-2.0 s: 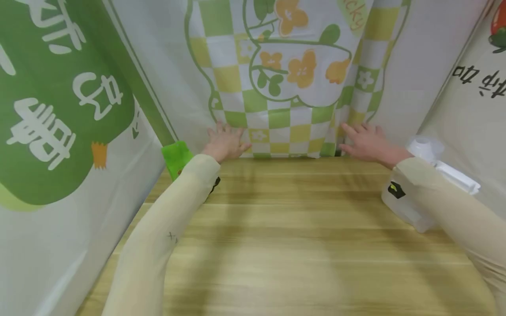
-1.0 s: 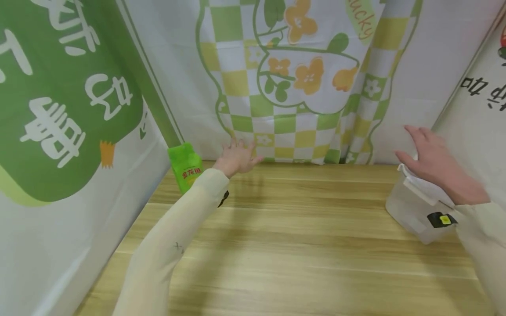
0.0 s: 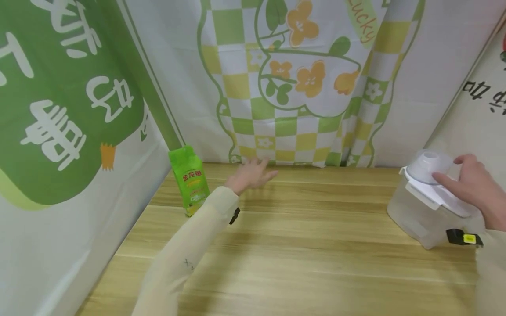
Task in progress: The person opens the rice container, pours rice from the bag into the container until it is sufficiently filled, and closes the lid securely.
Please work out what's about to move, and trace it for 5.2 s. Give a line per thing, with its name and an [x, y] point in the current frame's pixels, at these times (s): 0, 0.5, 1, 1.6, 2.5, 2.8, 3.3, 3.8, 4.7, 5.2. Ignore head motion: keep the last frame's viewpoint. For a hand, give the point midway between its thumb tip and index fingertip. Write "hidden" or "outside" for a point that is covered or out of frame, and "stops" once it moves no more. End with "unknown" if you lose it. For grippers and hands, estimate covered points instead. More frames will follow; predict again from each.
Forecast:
clear plastic rice container with white lid: [428, 204] [428, 204] [429, 204] [425, 202] [390, 196] [381, 194] [362, 195] [350, 196] [315, 195] [299, 192]
left hand: [266, 165] [275, 168] [285, 174] [298, 179] [315, 177] [321, 179] [321, 181] [316, 185] [284, 187] [271, 187]
right hand: [436, 166] [435, 182] [435, 187] [435, 182] [401, 178] [394, 176] [373, 175] [359, 176] [318, 171] [298, 172]

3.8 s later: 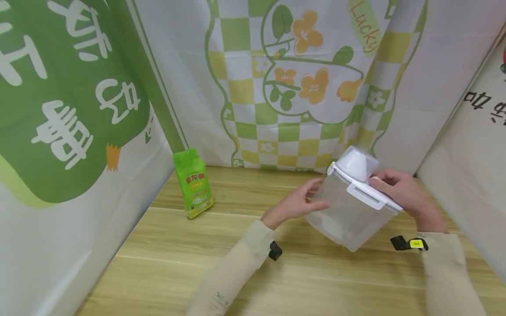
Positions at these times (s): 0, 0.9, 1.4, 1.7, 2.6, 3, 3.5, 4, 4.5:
clear plastic rice container with white lid: [352, 202] [317, 200] [302, 197] [298, 195] stops
left hand: [318, 190] [286, 192] [273, 191] [272, 191] [268, 190] [268, 186] [267, 178] [271, 170] [272, 168]
right hand: [361, 183] [320, 177] [300, 177] [294, 177] [297, 175] [302, 179] [307, 191] [312, 196] [312, 197]

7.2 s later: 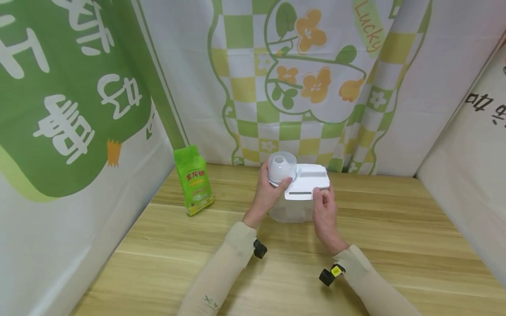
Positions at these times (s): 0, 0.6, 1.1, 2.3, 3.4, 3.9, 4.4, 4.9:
clear plastic rice container with white lid: [296, 191] [297, 191] [294, 191] [294, 193] [289, 192] stops
left hand: [274, 169] [274, 169] [271, 169] [271, 169] [264, 161] [261, 161] [261, 165] [262, 166]
right hand: [307, 194] [308, 193] [318, 187] [320, 176] [312, 188] [302, 196] stops

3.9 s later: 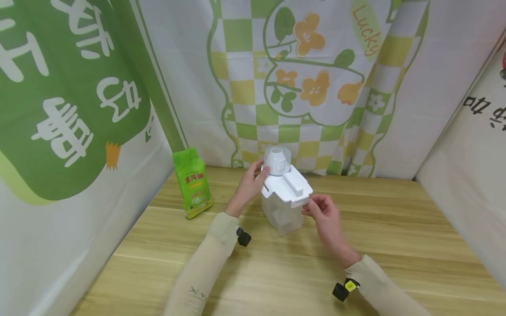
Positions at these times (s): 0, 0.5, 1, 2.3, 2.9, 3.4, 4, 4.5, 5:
left hand: [260, 163] [260, 168] [261, 169] [260, 169] [261, 168] [268, 175] [277, 181] [280, 186] [280, 186]
right hand: [301, 199] [298, 200] [298, 200] [298, 200] [298, 200] [299, 199] [292, 207] [289, 214] [301, 206]

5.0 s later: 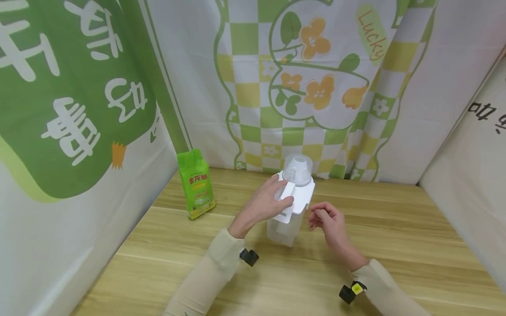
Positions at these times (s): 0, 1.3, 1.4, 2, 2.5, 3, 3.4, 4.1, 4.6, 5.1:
right hand: [304, 209] [312, 194] [312, 194] [313, 195] [313, 197] [313, 198] [314, 198] [314, 199] [314, 203] [318, 205]

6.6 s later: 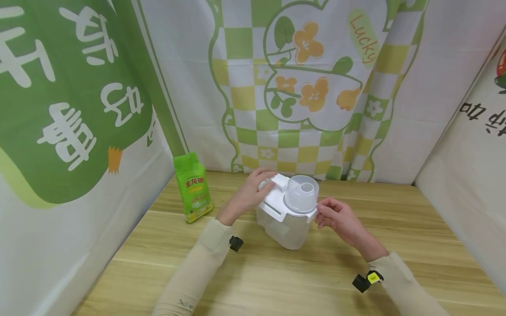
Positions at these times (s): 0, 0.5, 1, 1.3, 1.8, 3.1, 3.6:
left hand: [268, 179] [253, 171] [253, 177] [260, 184] [261, 184] [266, 200] [267, 202]
right hand: [310, 206] [308, 207] [309, 207] [309, 207] [310, 203] [307, 183] [290, 189]

